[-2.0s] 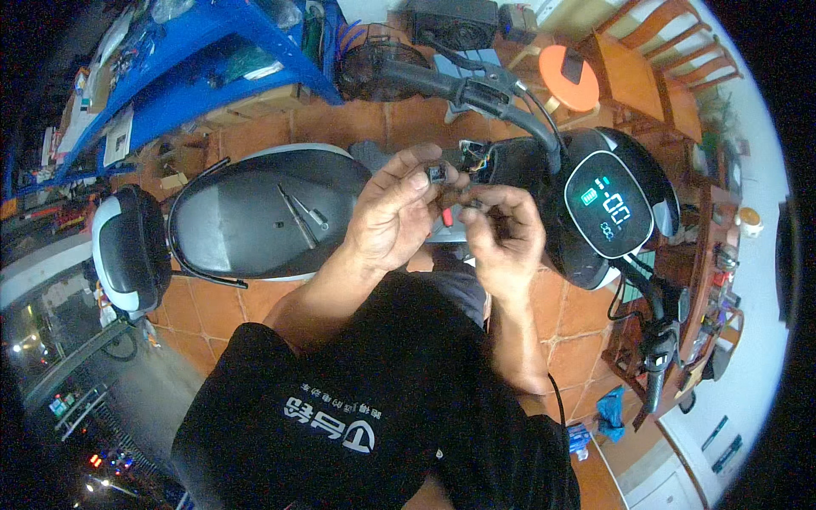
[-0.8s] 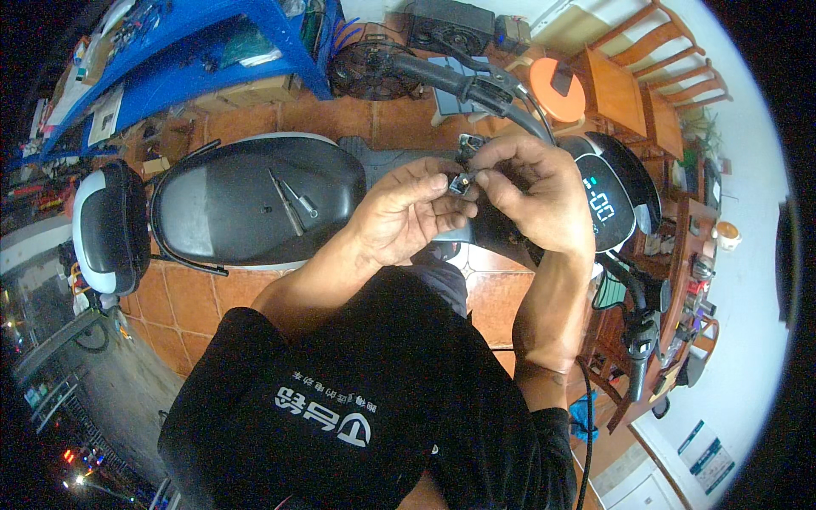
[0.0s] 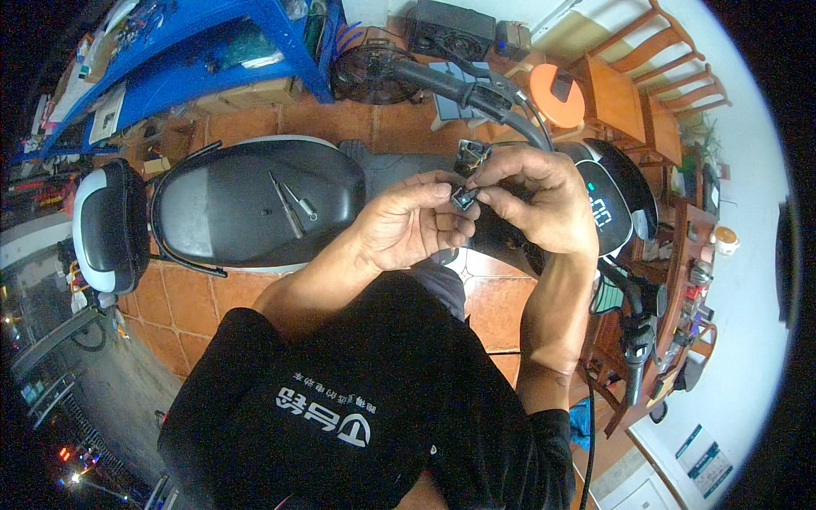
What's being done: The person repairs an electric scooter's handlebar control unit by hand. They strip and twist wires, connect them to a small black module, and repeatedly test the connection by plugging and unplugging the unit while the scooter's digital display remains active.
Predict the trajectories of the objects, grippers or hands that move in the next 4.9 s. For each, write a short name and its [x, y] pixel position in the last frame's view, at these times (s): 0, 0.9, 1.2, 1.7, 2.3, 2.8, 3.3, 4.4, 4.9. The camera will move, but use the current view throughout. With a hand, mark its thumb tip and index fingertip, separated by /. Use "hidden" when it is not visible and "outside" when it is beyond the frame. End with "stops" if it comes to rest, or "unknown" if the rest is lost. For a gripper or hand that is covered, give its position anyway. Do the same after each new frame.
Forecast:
small black switch module: [464, 198] [465, 205] [464, 203] [452, 188] [453, 199] [453, 198] [423, 170] [436, 150] [443, 155]
left hand: [438, 184]/[465, 182] [444, 195]/[462, 189] [440, 195]/[462, 183] [435, 185]/[466, 174] [433, 198]/[461, 186] [433, 196]/[461, 182] [401, 171]/[424, 152] [426, 155]/[429, 137] [437, 165]/[438, 146]
right hand: [488, 198]/[480, 181] [483, 194]/[472, 184] [484, 182]/[476, 177] [463, 207]/[467, 168] [465, 215]/[457, 181] [471, 212]/[466, 174] [501, 184]/[505, 169] [468, 160]/[474, 153] [465, 171]/[470, 161]

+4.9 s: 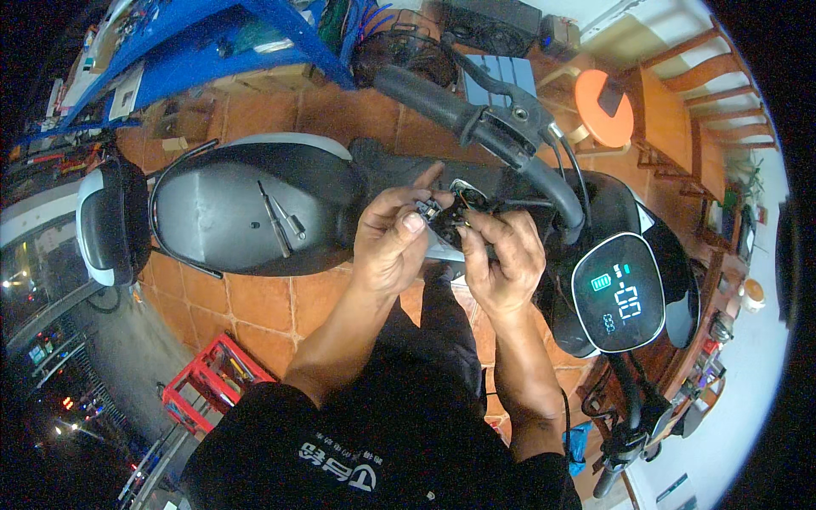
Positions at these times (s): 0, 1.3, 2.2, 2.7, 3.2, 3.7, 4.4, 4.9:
small black switch module: [428, 210] [456, 215] [452, 205] [450, 211] [453, 212] [460, 212] [461, 214] [466, 207]
black handlebar control housing with wires: [463, 204] [480, 243] [470, 245] [474, 190] hidden hidden hidden [478, 247]
left hand: [419, 225]/[423, 197] [454, 229]/[451, 206] [450, 218]/[447, 181] [450, 227]/[450, 197] [449, 227]/[451, 201] [457, 228]/[458, 202] [454, 228]/[457, 209] [462, 214]/[464, 194]
right hand: [463, 227]/[469, 218] [476, 220]/[470, 221] [470, 218]/[470, 213] [468, 225]/[471, 212] [468, 228]/[472, 213] [471, 227]/[473, 211] [472, 230]/[474, 215] [481, 220]/[474, 210]

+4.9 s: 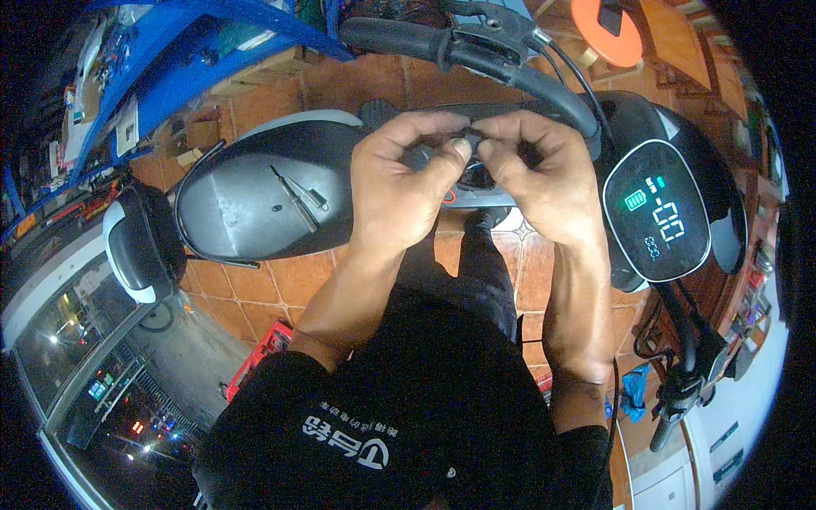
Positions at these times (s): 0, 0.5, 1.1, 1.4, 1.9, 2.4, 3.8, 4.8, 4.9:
small black switch module: [467, 138] [468, 140] [475, 147] [476, 156] [482, 158] [493, 155] [471, 150] [409, 152] [411, 150]
black handlebar control housing with wires: [476, 171] [477, 172] [483, 176] [485, 178] [471, 126] hidden hidden hidden hidden
left hand: [464, 146]/[463, 125] [461, 146]/[462, 127] [464, 166]/[463, 130] [469, 172]/[475, 141] [471, 177]/[476, 149] [489, 175]/[489, 146] [453, 157]/[454, 139] [410, 157]/[411, 123] [403, 148]/[409, 121]
right hand: [485, 147]/[478, 140] [482, 147]/[476, 140] [489, 153]/[479, 147] [487, 156]/[481, 146] [494, 164]/[485, 143] [503, 165]/[496, 147] [471, 167]/[484, 136] [408, 167]/[417, 134] [419, 164]/[430, 139]

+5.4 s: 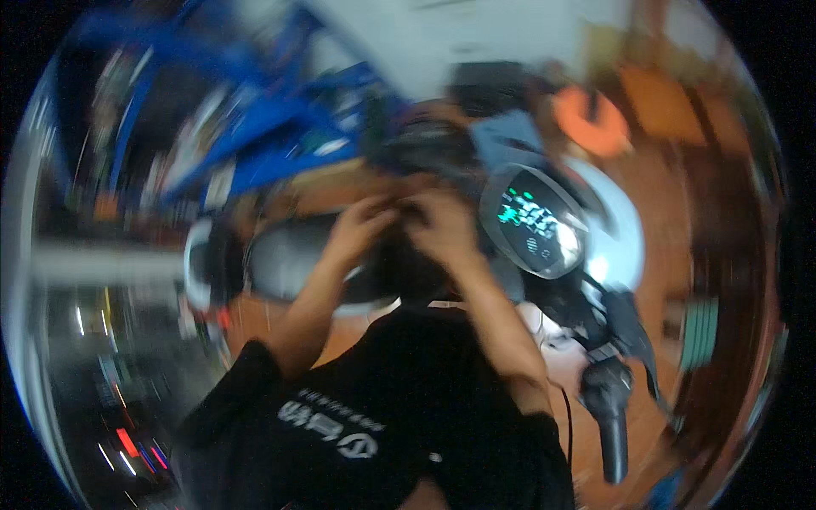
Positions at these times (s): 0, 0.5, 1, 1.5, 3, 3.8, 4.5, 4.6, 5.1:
small black switch module: hidden hidden hidden hidden hidden hidden [397, 241] [405, 242] [373, 255]
black handlebar control housing with wires: hidden hidden hidden hidden [431, 244] [422, 232] [414, 221] stops
left hand: [390, 219]/[393, 205] [346, 337]/[349, 333] [359, 394]/[361, 394] [342, 371]/[346, 371] [330, 320]/[333, 320] [370, 261]/[366, 252] [395, 244]/[394, 237] [401, 244]/[400, 236] [376, 255]/[374, 243]
right hand: [411, 219]/[409, 201] [463, 167]/[472, 151] [475, 130]/[481, 134] [490, 143]/[494, 150] [425, 265]/[433, 246] [389, 256]/[395, 236] [401, 249]/[406, 232] [409, 250]/[415, 234] [432, 226]/[437, 211]

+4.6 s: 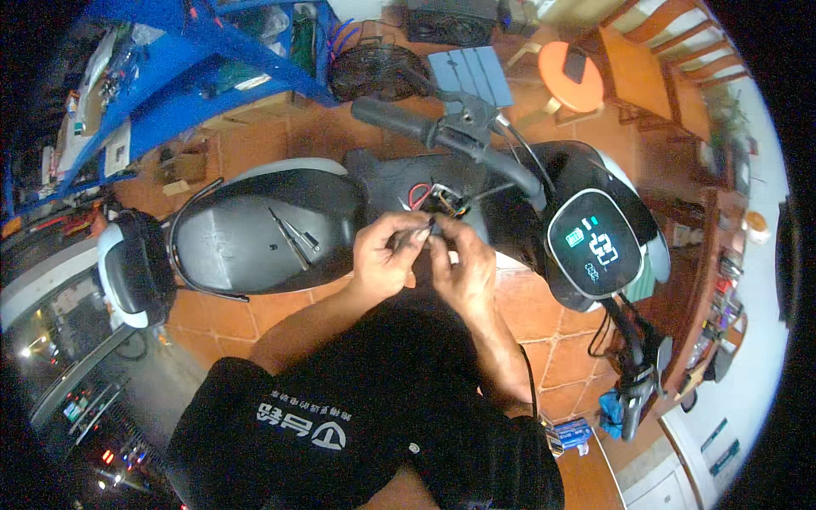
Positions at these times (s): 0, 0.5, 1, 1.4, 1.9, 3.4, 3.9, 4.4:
small black switch module: [430, 229] [361, 229] [278, 245] [268, 246] [296, 257] hidden [400, 274] hidden
black handlebar control housing with wires: [446, 201] [450, 204] [452, 200] [454, 195] [470, 221] [450, 191] stops
small black button cap: hidden hidden hidden hidden hidden hidden [431, 133] [468, 282]
left hand: [425, 233]/[424, 223] [365, 230]/[361, 214] [278, 247]/[271, 236] [270, 243]/[265, 239] [307, 251]/[298, 242] [408, 211]/[407, 202] [408, 278]/[412, 262] [429, 186]/[450, 180]
right hand: [434, 239]/[442, 219] [465, 209]/[475, 192] [472, 210]/[476, 189] [470, 211]/[476, 190] [499, 230]/[503, 207] [455, 235]/[457, 233] [423, 133]/[428, 128] [457, 283]/[459, 275]

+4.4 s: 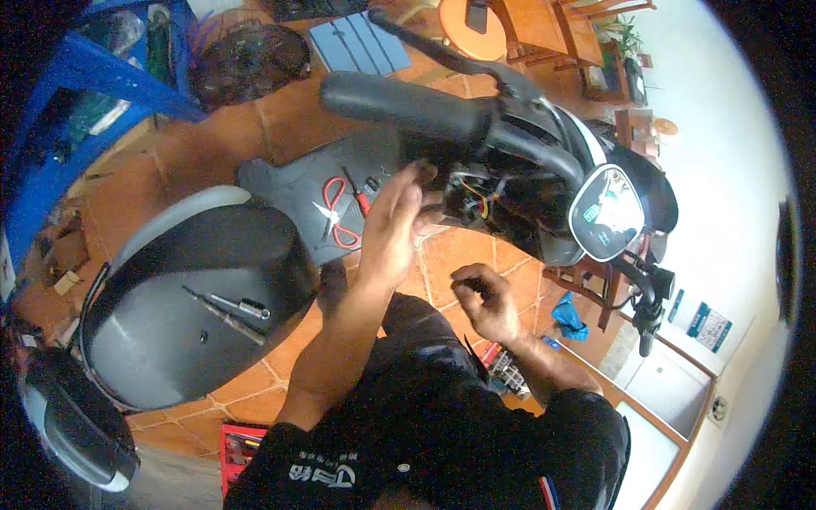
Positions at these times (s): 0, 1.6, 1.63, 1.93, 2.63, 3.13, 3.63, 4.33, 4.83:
black handlebar control housing with wires: [469, 198] [545, 258] [547, 259] [543, 261] [533, 244] [540, 248] [543, 247] [548, 240] [548, 247]
small black button cap: [467, 283] [483, 224] [484, 223] [482, 222] [470, 201] [472, 201] [478, 200] hidden hidden
left hand: [408, 190]/[423, 173] [429, 199]/[455, 178] [430, 199]/[458, 178] [424, 196]/[459, 178] [419, 188]/[447, 168] [421, 192]/[449, 161] [410, 185]/[445, 160] [424, 189]/[452, 152] [432, 193]/[454, 156]
right hand: [455, 288]/[454, 278] [492, 231]/[508, 222] [492, 230]/[508, 221] [491, 225]/[505, 218] [482, 213]/[492, 203] [486, 207]/[495, 196] [490, 210]/[504, 201] [476, 202]/[488, 192] [475, 196]/[498, 189]

